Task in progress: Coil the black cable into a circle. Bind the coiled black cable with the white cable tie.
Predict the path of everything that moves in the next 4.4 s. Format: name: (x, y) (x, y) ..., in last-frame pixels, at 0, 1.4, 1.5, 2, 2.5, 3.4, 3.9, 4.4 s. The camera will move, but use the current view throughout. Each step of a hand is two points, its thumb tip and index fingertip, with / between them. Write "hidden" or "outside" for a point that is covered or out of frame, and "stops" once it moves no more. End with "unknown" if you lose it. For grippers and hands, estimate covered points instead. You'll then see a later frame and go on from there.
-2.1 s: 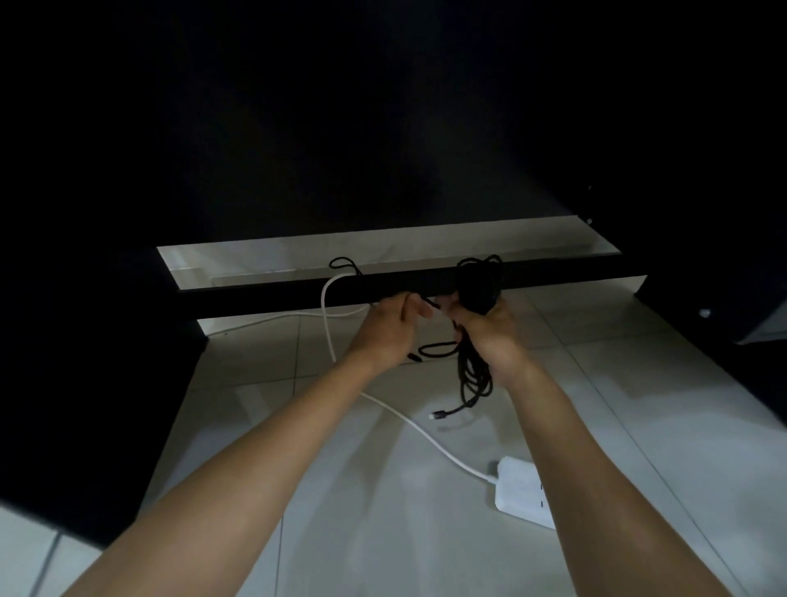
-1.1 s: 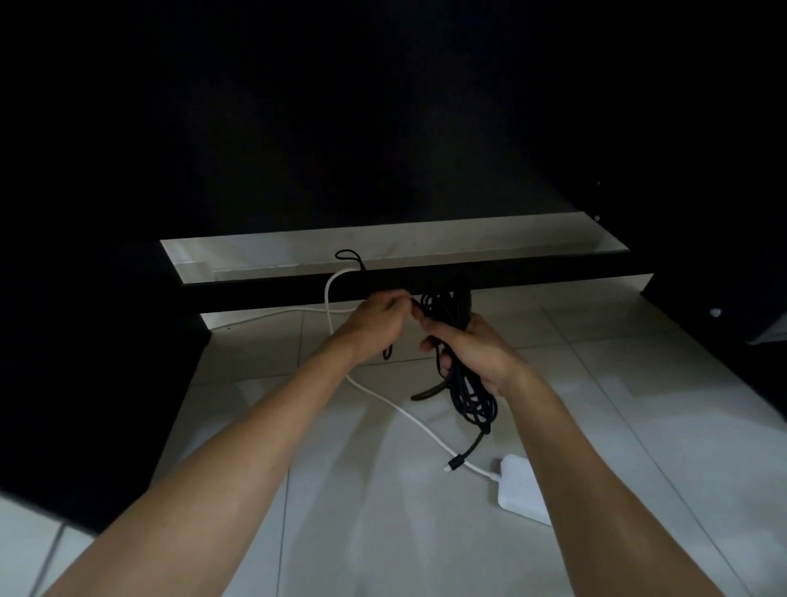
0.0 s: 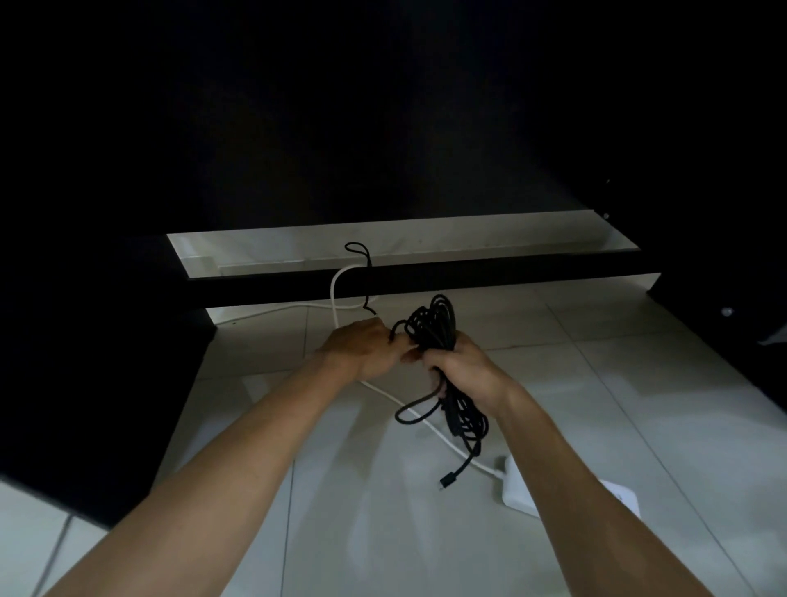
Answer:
coiled black cable: (449, 369) (451, 389) (456, 393) (468, 348) (464, 343) (451, 351) (389, 350) (329, 348)
left hand: (406, 332)/(396, 344) (391, 292)/(396, 299) (392, 288)/(402, 299) (404, 354)/(413, 357) (404, 329)/(424, 325) (388, 278)/(384, 283) (406, 367)/(402, 316) (345, 327)/(351, 337)
right hand: (423, 361)/(406, 352) (411, 360)/(416, 373) (421, 361)/(426, 371) (476, 314)/(461, 318) (466, 305)/(455, 315) (432, 317)/(429, 334) (361, 295)/(374, 312) (368, 310)/(358, 306)

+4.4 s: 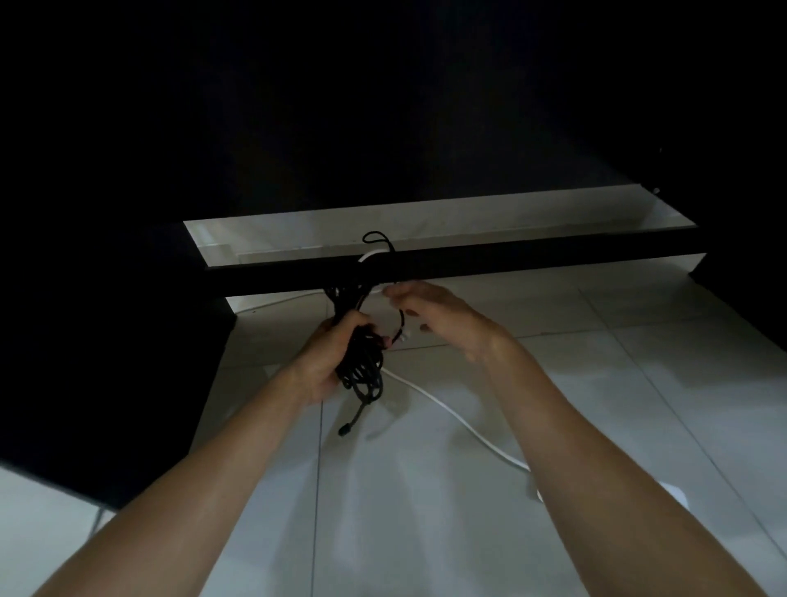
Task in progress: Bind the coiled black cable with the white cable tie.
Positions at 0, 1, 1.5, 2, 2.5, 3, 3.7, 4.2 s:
coiled black cable: (354, 340) (343, 340) (370, 329) (387, 312) (406, 296) (424, 299) (447, 304) (444, 293)
white cable tie: (403, 335) (388, 358) (416, 331) (434, 340) (439, 324) (438, 327) (453, 311) (459, 298)
left hand: (370, 317)/(377, 328) (360, 326)/(363, 305) (390, 317)/(388, 312) (402, 293)/(401, 303) (435, 278)/(420, 280) (445, 286)/(464, 302) (447, 275)/(469, 275) (456, 252)/(439, 254)
right hand: (395, 300)/(384, 295) (371, 340)/(369, 346) (401, 316)/(401, 324) (418, 318)/(416, 327) (432, 321)/(446, 313) (432, 326)/(452, 316) (435, 317)/(434, 295) (431, 304)/(424, 280)

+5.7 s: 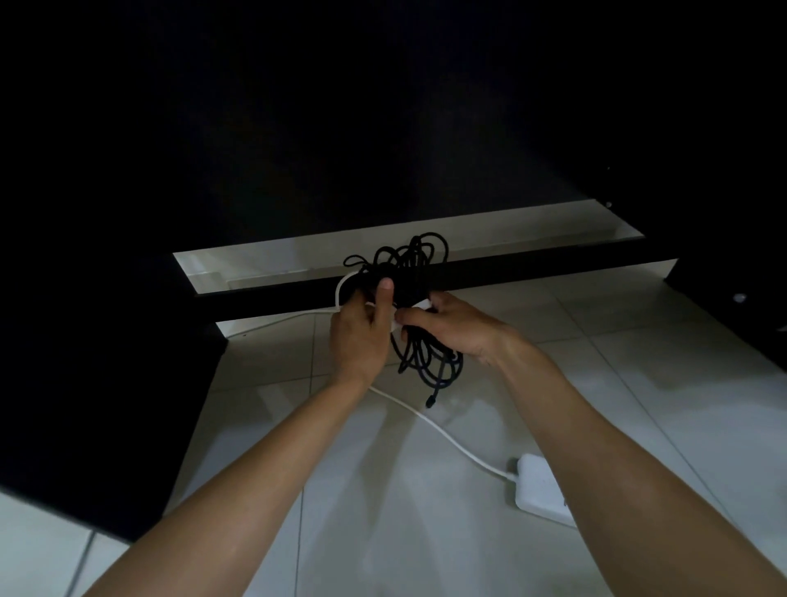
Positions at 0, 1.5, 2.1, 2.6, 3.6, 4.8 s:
coiled black cable: (413, 305) (416, 301) (414, 291) (395, 296) (385, 309) (408, 329)
white cable tie: (416, 308) (415, 304) (412, 300) (409, 296) (401, 315) (409, 330)
left hand: (385, 280)/(391, 301) (399, 299)/(389, 291) (421, 284)/(426, 294) (409, 281)/(412, 286) (400, 298)/(400, 321) (407, 318)/(413, 325)
right hand: (394, 309)/(394, 314) (395, 293)/(393, 279) (404, 297)/(411, 255) (403, 311)/(420, 277) (402, 320)/(399, 314) (435, 317)/(425, 309)

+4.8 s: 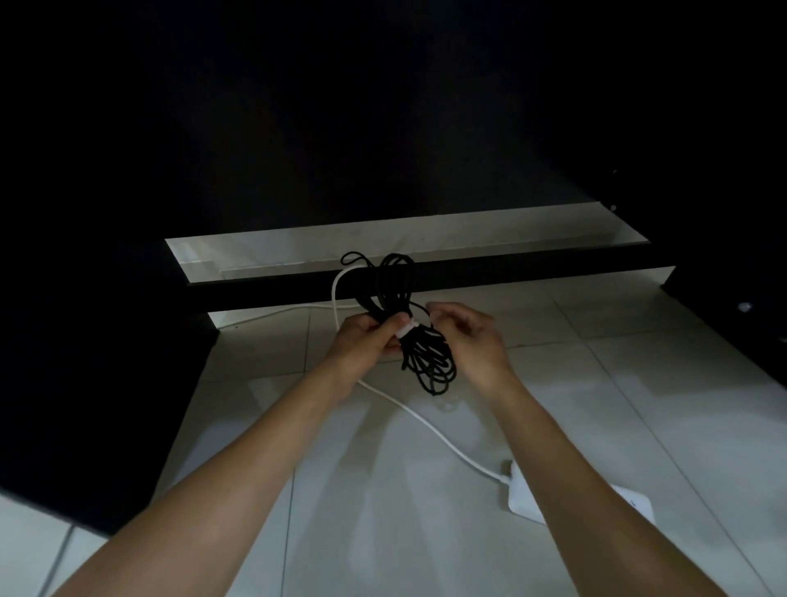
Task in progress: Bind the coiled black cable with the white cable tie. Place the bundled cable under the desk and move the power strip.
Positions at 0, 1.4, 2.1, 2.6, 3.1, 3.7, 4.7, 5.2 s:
coiled black cable: (406, 326) (407, 266) (415, 283) (420, 294) stops
white cable tie: (407, 327) hidden hidden (420, 295) stops
white power strip: (580, 505) (580, 505) (580, 505) (580, 505) (580, 505) (554, 541) (164, 479) (119, 443)
left hand: (407, 315)/(412, 322) (370, 270)/(364, 251) (402, 281)/(405, 277) (410, 290)/(413, 283) (437, 431)/(435, 396) (464, 504)/(450, 440) (223, 500)/(202, 470) (193, 487)/(158, 470)
right hand: (435, 315)/(425, 306) (400, 249)/(391, 256) unknown

